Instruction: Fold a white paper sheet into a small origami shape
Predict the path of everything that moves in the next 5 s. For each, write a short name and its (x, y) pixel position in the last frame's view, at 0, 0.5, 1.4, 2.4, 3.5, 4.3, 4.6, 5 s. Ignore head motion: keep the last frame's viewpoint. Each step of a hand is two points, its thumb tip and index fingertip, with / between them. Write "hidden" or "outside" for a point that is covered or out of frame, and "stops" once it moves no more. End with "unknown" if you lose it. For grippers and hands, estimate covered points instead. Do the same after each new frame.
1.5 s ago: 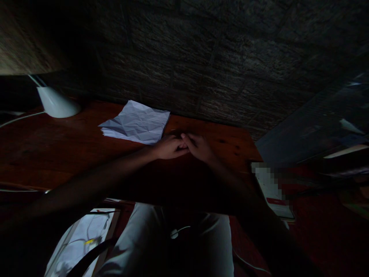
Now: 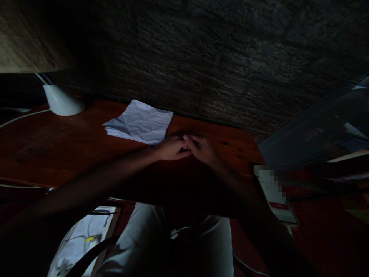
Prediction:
creased white paper sheet: (141, 122) (141, 122) (141, 120) (145, 118) (199, 144) (197, 142) (197, 146) (196, 147)
left hand: (190, 151)/(183, 153) (177, 132)/(172, 130) (167, 131)/(164, 122) (162, 124)/(166, 119) (191, 161)/(196, 149) (193, 155)/(193, 145) (190, 139)/(191, 140) (196, 142)/(197, 133)
right hand: (184, 136)/(184, 147) (191, 130)/(184, 139) (188, 130)/(184, 140) (189, 128)/(186, 136) (217, 133)/(222, 121) (191, 141)/(193, 132) (193, 142)/(192, 134) (197, 135)/(197, 129)

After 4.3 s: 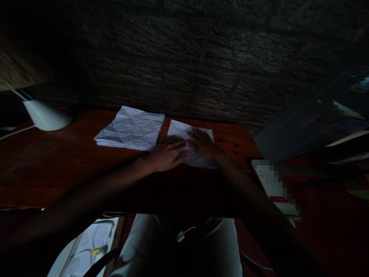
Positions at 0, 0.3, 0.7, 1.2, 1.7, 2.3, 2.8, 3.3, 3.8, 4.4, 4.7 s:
creased white paper sheet: (189, 143) (190, 148) (190, 148) (192, 149) (192, 150) (191, 148) (194, 150) stops
left hand: (188, 157)/(188, 146) (183, 141)/(185, 141) (191, 142)/(191, 133) (193, 144)/(188, 130) (192, 147)/(192, 135) (188, 139)/(182, 127) (196, 150)/(194, 138) (185, 141)/(178, 132) (190, 144)/(187, 133) (193, 146)/(194, 136) (197, 156)/(195, 139)
right hand: (186, 142)/(187, 132) (188, 143)/(187, 134) (192, 135)/(191, 129) (194, 135)/(201, 129) (194, 138)/(201, 128) (192, 141)/(197, 132) (198, 141)/(201, 132) (202, 142)/(203, 134) (198, 141)/(199, 134) (209, 133)/(204, 130) (207, 134)/(203, 132)

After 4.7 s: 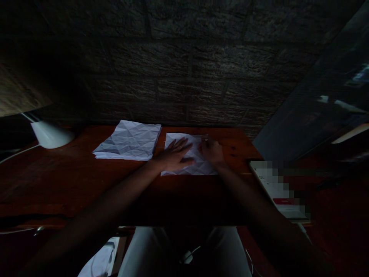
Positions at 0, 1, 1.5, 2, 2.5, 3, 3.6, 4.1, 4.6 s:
creased white paper sheet: (190, 154) (191, 153) (190, 154) (191, 154) (191, 155) (192, 154) (192, 153) (194, 155) (201, 160)
left hand: (194, 161)/(192, 145) (195, 154)/(189, 141) (195, 157)/(189, 141) (188, 159)/(188, 147) (191, 176)/(192, 151) (194, 156)/(192, 145) (189, 153)/(184, 141) (184, 150)/(179, 139) (193, 168)/(197, 154)
right hand: (203, 139)/(199, 138) (204, 129)/(200, 130) (203, 133)/(198, 132) (194, 142)/(191, 139) (196, 143)/(195, 139) (197, 142)/(197, 138) (193, 145)/(193, 138) (195, 146)/(201, 141) (203, 143)/(206, 137)

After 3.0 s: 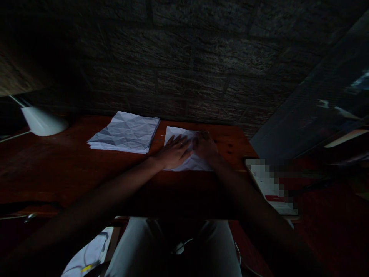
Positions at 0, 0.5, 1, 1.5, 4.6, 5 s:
creased white paper sheet: (190, 149) (190, 148) (191, 151) (198, 156) (195, 149) (196, 149)
left hand: (191, 152)/(190, 140) (186, 148)/(182, 136) (182, 145)/(177, 135) (189, 163)/(194, 150) (193, 161)/(195, 147) (194, 164)/(194, 149)
right hand: (195, 138)/(195, 134) (191, 141)/(192, 134) (193, 142)/(199, 138) (202, 139)/(204, 133) (201, 131)/(198, 129) (213, 124)/(212, 122)

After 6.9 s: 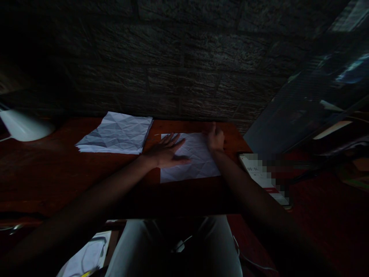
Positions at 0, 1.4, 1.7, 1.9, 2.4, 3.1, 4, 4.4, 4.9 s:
creased white paper sheet: (189, 155) (181, 151) (181, 148) (182, 149) (186, 153) (181, 133) (186, 132) stops
left hand: (189, 161)/(184, 140) (193, 158)/(178, 139) (189, 152)/(176, 138) (182, 143)/(175, 138) (176, 139)/(170, 129) (167, 120)/(163, 121) (165, 121)/(162, 117) (171, 126)/(169, 118) (167, 120)/(165, 119)
right hand: (212, 119)/(205, 126) (203, 123)/(201, 129) unknown

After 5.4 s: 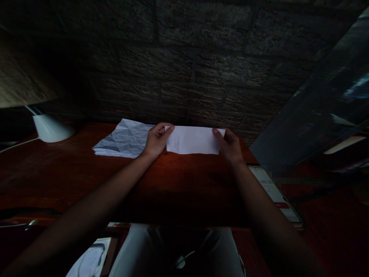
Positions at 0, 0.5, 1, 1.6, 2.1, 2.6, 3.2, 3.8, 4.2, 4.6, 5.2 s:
creased white paper sheet: (194, 140) (194, 143) (193, 144) (195, 156) (187, 157) (194, 157) (189, 157) (191, 157) (190, 157) (193, 156) (193, 146)
left hand: (175, 126)/(173, 127) (175, 124)/(169, 121) (177, 132)/(177, 140) (194, 158)/(192, 148) (180, 152)/(177, 142) (185, 157)/(187, 147) (181, 155)/(178, 145) (190, 161)/(192, 151) (183, 155)/(180, 144) (182, 155)/(179, 141) (178, 148)/(177, 127)
right hand: (214, 129)/(214, 132) (215, 130)/(216, 136) (215, 134)/(210, 144) (205, 143)/(204, 138) (196, 151)/(201, 143) (203, 150)/(204, 142) (200, 152)/(203, 144) (194, 153)/(192, 145) (196, 152)/(203, 144) (202, 151)/(206, 145) (210, 142)/(207, 133)

